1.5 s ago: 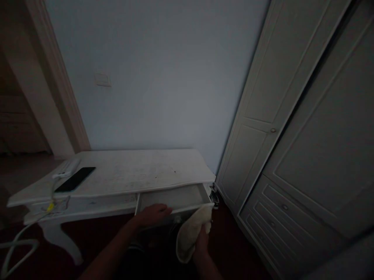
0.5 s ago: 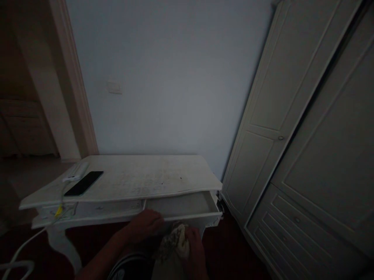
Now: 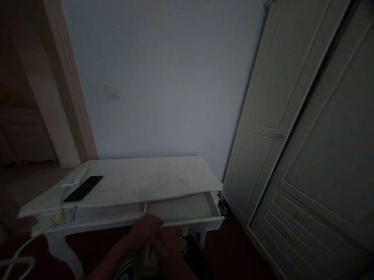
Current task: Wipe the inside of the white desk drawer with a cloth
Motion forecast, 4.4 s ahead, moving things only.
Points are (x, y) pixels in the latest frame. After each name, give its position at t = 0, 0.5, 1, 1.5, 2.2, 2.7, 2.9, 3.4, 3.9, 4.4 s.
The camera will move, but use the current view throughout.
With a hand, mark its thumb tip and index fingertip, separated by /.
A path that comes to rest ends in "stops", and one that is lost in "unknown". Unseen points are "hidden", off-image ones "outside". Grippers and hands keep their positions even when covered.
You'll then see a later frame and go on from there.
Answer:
cream patterned cloth: (150, 255) (139, 254) (169, 236) (173, 234) (194, 237) (193, 235) (188, 230) (173, 234) (152, 249) (156, 250)
right hand: (155, 242)/(153, 240) (146, 241)/(145, 238) (173, 233)/(172, 224) (178, 234)/(175, 226) (193, 242)/(192, 226) (193, 240)/(194, 225) (187, 237)/(185, 224) (149, 239)/(152, 225) (140, 243)/(142, 232) (132, 243)/(134, 233)

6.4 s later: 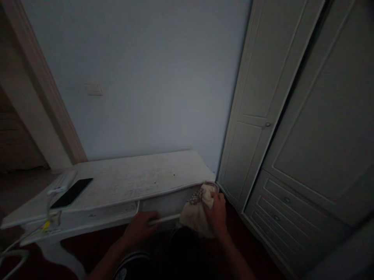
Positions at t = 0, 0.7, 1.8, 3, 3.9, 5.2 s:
cream patterned cloth: (199, 210) (175, 216) (197, 215) (192, 215) (200, 215) (175, 220)
right hand: (205, 202)/(207, 197) (179, 217)/(180, 204) (198, 218)/(194, 203) (194, 221)/(190, 205) (201, 217)/(198, 204) (170, 224)/(172, 208)

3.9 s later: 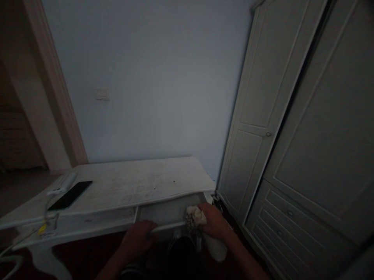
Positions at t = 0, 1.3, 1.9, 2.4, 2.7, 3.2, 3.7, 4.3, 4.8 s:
cream patterned cloth: (199, 224) (173, 229) (195, 226) (171, 227) (192, 225) (166, 228) (174, 194) (182, 216) (163, 224)
right hand: (200, 227)/(197, 212) (168, 233)/(171, 215) (195, 220)/(195, 208) (168, 231)/(172, 215) (192, 222)/(192, 208) (162, 237)/(166, 218) (182, 194)/(186, 180) (182, 238)/(180, 212) (165, 233)/(161, 219)

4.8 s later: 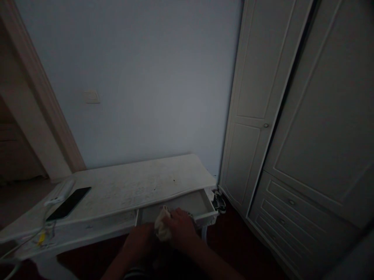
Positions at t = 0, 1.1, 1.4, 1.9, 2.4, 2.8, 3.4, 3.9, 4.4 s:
cream patterned cloth: (165, 224) (177, 218) (196, 209) (166, 226) (189, 215) (163, 225) (194, 212) (165, 226) (190, 215)
left hand: (155, 237)/(157, 235) (156, 236)/(158, 230) (157, 236)/(160, 227) (156, 235)/(157, 231) (157, 235)/(159, 228) (152, 235)/(154, 235) (157, 235)/(158, 230) (154, 235)/(155, 232) (157, 235)/(158, 230)
right hand: (168, 233)/(163, 220) (173, 231)/(173, 219) (195, 217)/(194, 204) (165, 235)/(163, 219) (189, 222)/(188, 210) (158, 237)/(158, 219) (193, 215)/(193, 206) (160, 235)/(160, 217) (188, 219)/(188, 207)

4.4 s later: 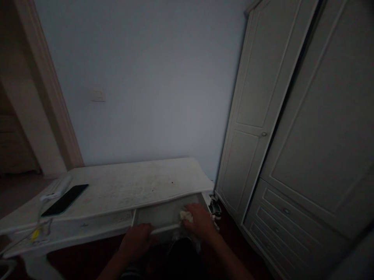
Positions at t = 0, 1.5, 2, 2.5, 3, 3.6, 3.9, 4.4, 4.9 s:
cream patterned cloth: (187, 219) (168, 233) (183, 228) (174, 232) (187, 226) (181, 228) (195, 224) (164, 234) (186, 227)
right hand: (185, 222)/(185, 211) (166, 224)/(168, 221) (176, 222)/(178, 217) (168, 233)/(170, 221) (182, 227)/(183, 219) (177, 229)/(178, 218) (189, 222)/(191, 216) (157, 239)/(160, 223) (182, 232)/(183, 220)

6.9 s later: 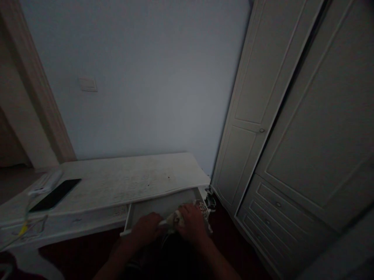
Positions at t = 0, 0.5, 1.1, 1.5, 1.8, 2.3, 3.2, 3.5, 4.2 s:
cream patterned cloth: (183, 219) (197, 222) (154, 217) (177, 216) (174, 209) (173, 208) (172, 206) (155, 211) (146, 234)
white desk drawer: (165, 212) (167, 214) (169, 228) (167, 230) (168, 231) (169, 228) stops
left hand: (161, 227)/(161, 223) (163, 236)/(161, 236) (167, 265)/(168, 258) (165, 272)/(167, 266) (164, 272)/(166, 266) (164, 272)/(167, 263) (166, 270)/(168, 259) (166, 271)/(169, 258) (163, 268)/(169, 255)
right hand: (175, 224)/(178, 213) (196, 230)/(194, 218) (153, 230)/(153, 213) (179, 232)/(175, 213) (167, 202)/(172, 195) unknown

